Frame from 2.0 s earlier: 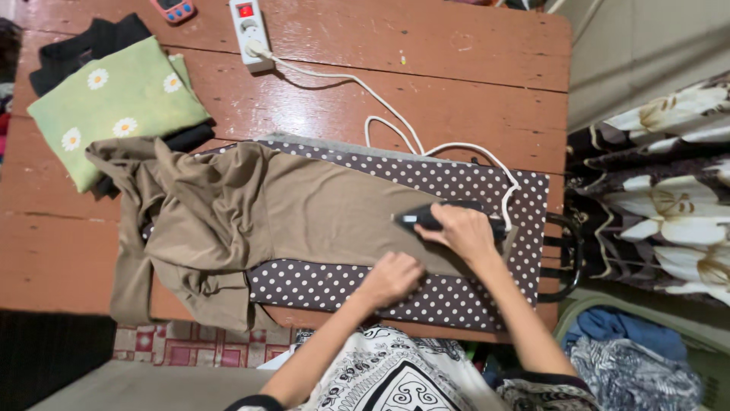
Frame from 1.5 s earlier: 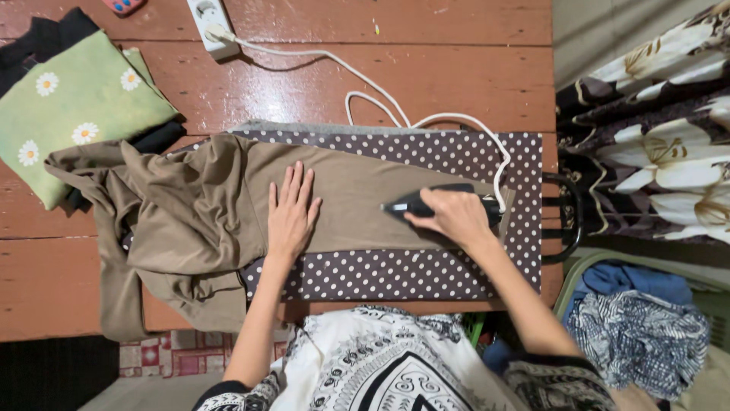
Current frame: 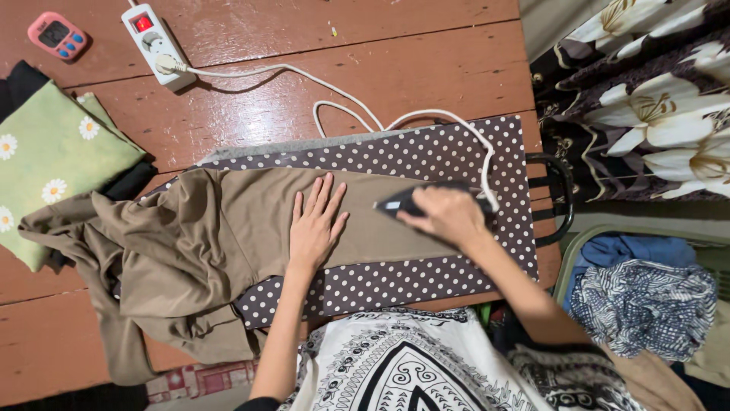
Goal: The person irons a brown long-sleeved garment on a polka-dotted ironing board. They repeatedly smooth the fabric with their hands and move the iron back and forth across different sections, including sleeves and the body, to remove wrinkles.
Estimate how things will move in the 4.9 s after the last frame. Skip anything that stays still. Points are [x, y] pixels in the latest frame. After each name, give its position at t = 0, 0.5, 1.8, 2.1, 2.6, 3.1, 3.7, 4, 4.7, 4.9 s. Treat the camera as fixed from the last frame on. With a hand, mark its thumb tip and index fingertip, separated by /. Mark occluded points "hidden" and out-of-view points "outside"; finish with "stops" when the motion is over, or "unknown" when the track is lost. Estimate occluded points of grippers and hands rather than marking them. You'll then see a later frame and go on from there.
black electric iron: [433, 203] [459, 147] [505, 148] [505, 148] [424, 221] [433, 206] [434, 202] [432, 197] [443, 214] [446, 236]
right hand: [399, 215]/[427, 206] [443, 135]/[469, 129] [480, 211]/[525, 201] [491, 180]/[518, 173] [415, 250]/[427, 229] [410, 219]/[437, 204] [407, 218]/[436, 204] [402, 196]/[438, 190] [416, 221]/[447, 210] [422, 261]/[445, 240]

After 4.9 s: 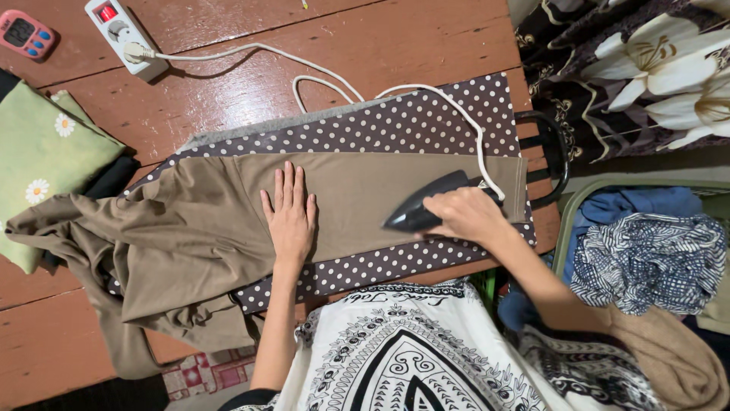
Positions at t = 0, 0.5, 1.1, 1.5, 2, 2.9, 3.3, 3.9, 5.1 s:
black electric iron: [438, 205] [433, 214] [435, 217] [417, 217] [413, 190] [417, 167] [393, 163] [396, 192] [393, 227]
left hand: [312, 197]/[295, 168] [392, 179]/[406, 153] [368, 183]/[367, 147] [267, 191]/[235, 164] [324, 199]/[309, 169] [328, 199]/[312, 169] [325, 203]/[310, 172] [319, 201]/[306, 172] [279, 218]/[249, 202]
right hand: [415, 233]/[437, 209] [419, 249]/[430, 218] [415, 243]/[439, 224] [401, 248]/[413, 221] [386, 212]/[411, 191] [390, 174]/[422, 158] [363, 171]/[388, 147] [369, 207]/[395, 187] [384, 259]/[386, 229]

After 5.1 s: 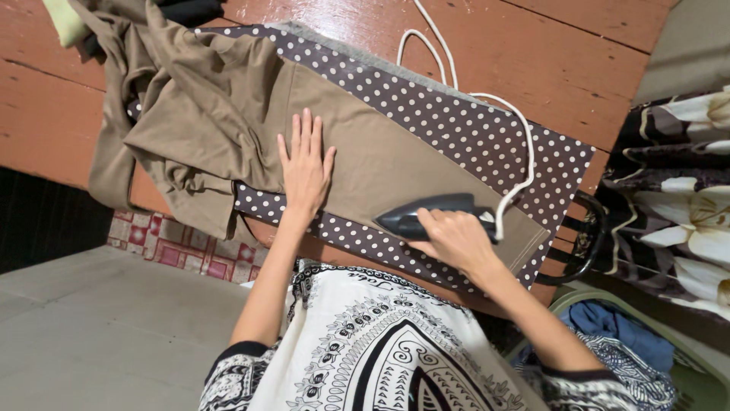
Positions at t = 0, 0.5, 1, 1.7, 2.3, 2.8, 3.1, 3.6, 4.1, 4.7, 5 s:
black electric iron: [433, 220] [438, 220] [419, 215] [418, 209] [439, 186] [462, 149] [498, 137] [556, 149] stops
brown long-sleeved garment: [268, 135] [268, 135] [268, 135] [268, 135] [268, 135] [268, 135] [268, 135] [268, 135] [268, 135] [324, 144] [336, 155]
left hand: [331, 148]/[314, 116] [333, 147]/[317, 112] [331, 147]/[315, 112] [330, 147]/[314, 111] [349, 160]/[326, 128] [417, 212]/[408, 172] [418, 242]/[427, 202] [407, 240]/[430, 216] [306, 175]/[334, 150] [344, 189]/[381, 162] [406, 212]/[406, 174]
right hand: [408, 243]/[428, 219] [413, 247]/[431, 222] [391, 238]/[411, 216] [386, 219]/[411, 207] [408, 184]/[435, 176] [433, 135]/[463, 125] [482, 124]/[512, 111] [586, 183]/[592, 168] [515, 227]/[550, 222] [600, 222]/[609, 225] [577, 230]/[616, 222]

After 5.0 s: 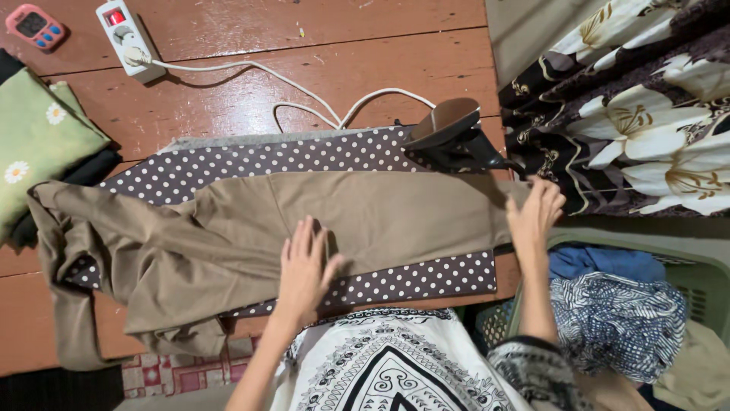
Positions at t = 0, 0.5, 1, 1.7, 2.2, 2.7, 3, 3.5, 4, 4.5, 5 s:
black electric iron: [454, 138] [431, 136] [415, 219] [411, 196] [408, 207] [406, 208] [407, 208] [408, 229] [412, 242] [423, 242] [403, 246]
left hand: [341, 258]/[325, 225] [295, 188]/[280, 167] [284, 179]/[268, 180] [283, 179]/[266, 182] [337, 211]/[322, 177] [323, 202]/[314, 172] [322, 203]/[314, 172] [321, 203]/[314, 173] [321, 203]/[313, 174] [334, 204]/[338, 174] [370, 214]/[384, 187]
right hand: [504, 198]/[528, 177] [426, 166]/[442, 146] [391, 242]/[410, 224] [375, 188]/[403, 181] [374, 205]/[397, 192] [373, 219]/[395, 201] [372, 210]/[398, 194] [373, 241]/[396, 222] [384, 272]/[402, 251] [410, 282]/[417, 253] [393, 289]/[391, 260]

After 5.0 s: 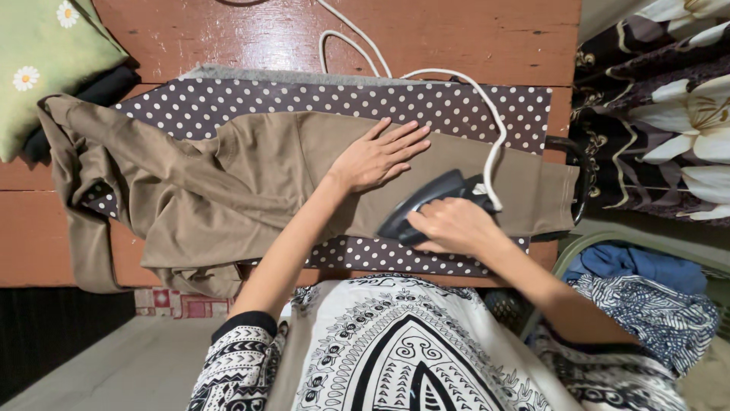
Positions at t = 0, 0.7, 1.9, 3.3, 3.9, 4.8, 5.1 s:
black electric iron: [431, 209] [424, 221] [376, 218] [405, 198] [418, 178] [444, 136] [442, 143]
left hand: [407, 169]/[428, 142] [404, 167]/[421, 137] [294, 145]/[274, 112] [289, 144]/[275, 112] [303, 142]/[288, 110] [398, 227]/[418, 209] [399, 239]/[420, 214]
right hand: [420, 251]/[424, 221] [397, 254]/[417, 230] [355, 249]/[368, 223] [374, 202]/[403, 194] [388, 177]/[419, 174] [409, 137]/[438, 117] [409, 155]/[441, 142]

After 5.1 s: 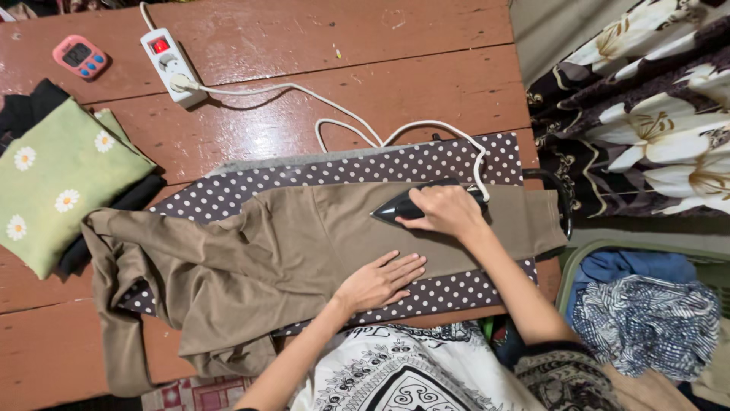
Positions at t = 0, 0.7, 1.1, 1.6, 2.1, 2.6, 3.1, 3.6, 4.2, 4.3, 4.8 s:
black electric iron: [427, 203] [437, 171] [431, 239] [410, 243] [382, 215] [394, 204] [395, 232] [408, 260] [403, 272] [392, 275] [379, 250]
left hand: [406, 295]/[422, 268] [403, 290]/[416, 268] [308, 212]/[299, 191] [304, 200]/[291, 199] [299, 194]/[287, 197] [300, 196]/[288, 200] [300, 198]/[287, 201] [299, 201]/[287, 204] stops
right hand: [400, 219]/[426, 203] [405, 179]/[435, 167] [406, 257]/[429, 244] [383, 243]/[406, 223] [357, 200]/[385, 185] [370, 188]/[398, 168] [366, 234]/[390, 222] [392, 290]/[402, 268] [397, 310]/[393, 286] [386, 310]/[385, 287] [360, 276]/[373, 256]

